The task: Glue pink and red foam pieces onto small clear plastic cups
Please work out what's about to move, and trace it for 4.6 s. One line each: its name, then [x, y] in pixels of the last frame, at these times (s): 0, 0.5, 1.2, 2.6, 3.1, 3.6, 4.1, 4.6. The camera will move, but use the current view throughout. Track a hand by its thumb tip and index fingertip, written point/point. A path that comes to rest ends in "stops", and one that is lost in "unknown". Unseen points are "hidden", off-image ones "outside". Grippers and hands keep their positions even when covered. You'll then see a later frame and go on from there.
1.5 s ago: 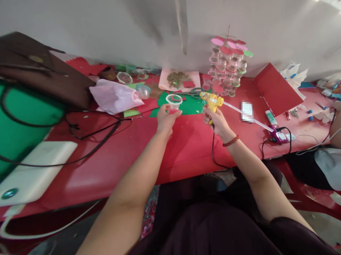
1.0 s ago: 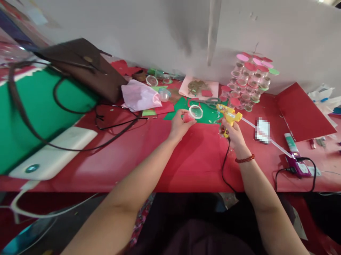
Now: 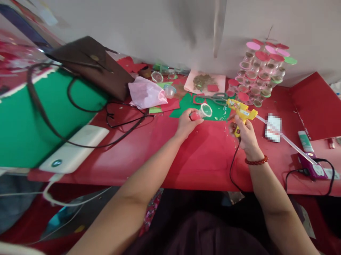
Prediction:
yellow hot glue gun: [242, 112] [231, 117] [231, 119] [225, 121] [227, 121] [227, 120] stops
right hand: [235, 113]/[230, 120] [222, 121]/[223, 128] [219, 124]/[223, 125] [215, 126]/[219, 131] [216, 125]/[220, 131] [217, 124]/[219, 128] [217, 123]/[220, 126] [218, 123]/[221, 126]

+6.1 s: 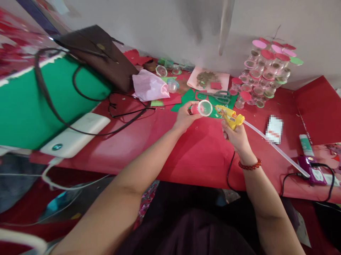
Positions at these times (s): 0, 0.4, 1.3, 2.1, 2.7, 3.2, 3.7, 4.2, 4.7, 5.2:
yellow hot glue gun: [230, 117] [230, 117] [229, 117] [229, 118] [229, 118] [227, 119] [225, 121] [223, 121] [226, 119] [228, 118]
right hand: [219, 119]/[220, 123] [218, 119]/[221, 125] [218, 119]/[220, 124] [217, 120]/[221, 125] [217, 121]/[219, 124] [214, 122]/[218, 128] [213, 126]/[215, 128] [212, 126]/[212, 125] [214, 124]/[217, 128] [216, 121]/[219, 127]

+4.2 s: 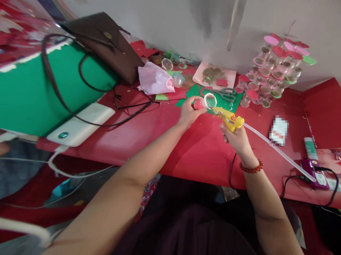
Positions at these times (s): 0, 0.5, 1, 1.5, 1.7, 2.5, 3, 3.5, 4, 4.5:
clear plastic cup assembly with round red base: [205, 103] [209, 107] [209, 108] [209, 108] [209, 108] [207, 106] [208, 106] [205, 103] [203, 101] [204, 101]
yellow hot glue gun: [228, 119] [231, 117] [235, 116] [233, 117] [231, 118] [230, 119] [230, 119] [228, 120] [230, 119] [233, 117]
left hand: [206, 111]/[202, 100] [208, 114]/[206, 104] [210, 114]/[207, 105] [209, 114]/[207, 105] [208, 114]/[206, 105] [207, 113]/[205, 103] [207, 113]/[205, 103] [205, 111]/[203, 101] stops
right hand: [217, 124]/[217, 122] [219, 121]/[221, 126] [222, 118]/[224, 124] [220, 120]/[222, 126] [219, 121]/[220, 124] [218, 123]/[219, 122] [218, 123]/[218, 122] [217, 124]/[217, 120] [218, 124]/[219, 122] [221, 121]/[221, 118]

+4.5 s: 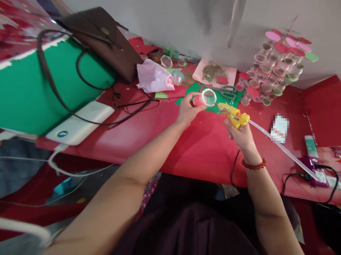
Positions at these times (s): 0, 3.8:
clear plastic cup assembly with round red base: [204, 99] [182, 84]
yellow hot glue gun: [234, 115] [246, 125]
left hand: [206, 107]/[201, 97] [190, 92]/[185, 86]
right hand: [222, 119]/[222, 116] [226, 89]/[223, 89]

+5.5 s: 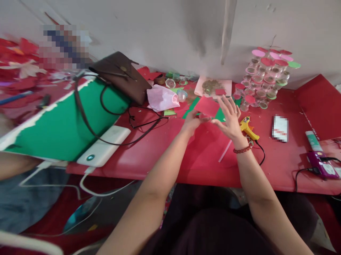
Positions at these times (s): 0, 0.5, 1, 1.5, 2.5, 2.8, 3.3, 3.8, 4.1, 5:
clear plastic cup assembly with round red base: [206, 114] [210, 113] [212, 115] [211, 125] [212, 122] [213, 123] [212, 118] [212, 112] stops
red square foam piece: [207, 106] [213, 100] [215, 105] [210, 114] [212, 113] stops
left hand: [212, 117]/[207, 111] [206, 109]/[212, 117] [206, 107]/[213, 126] [207, 116]/[207, 115] [208, 115]/[204, 121] [210, 120]/[211, 117] [212, 117]/[211, 114] [212, 116]/[209, 112] [212, 119]/[208, 113] [208, 115]/[207, 112]
right hand: [210, 117]/[214, 99] [219, 109]/[218, 98] [221, 110]/[219, 111] [215, 118]/[215, 119] [216, 117]/[223, 122] [217, 118]/[223, 122] [215, 115]/[222, 119] [216, 113]/[221, 118] stops

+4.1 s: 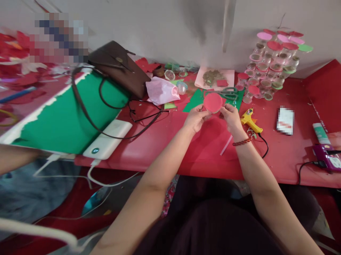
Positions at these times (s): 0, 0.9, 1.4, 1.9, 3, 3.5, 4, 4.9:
clear plastic cup assembly with round red base: [213, 104] [213, 102] [215, 109] [214, 118] [216, 112] [212, 103] [215, 104] [210, 103]

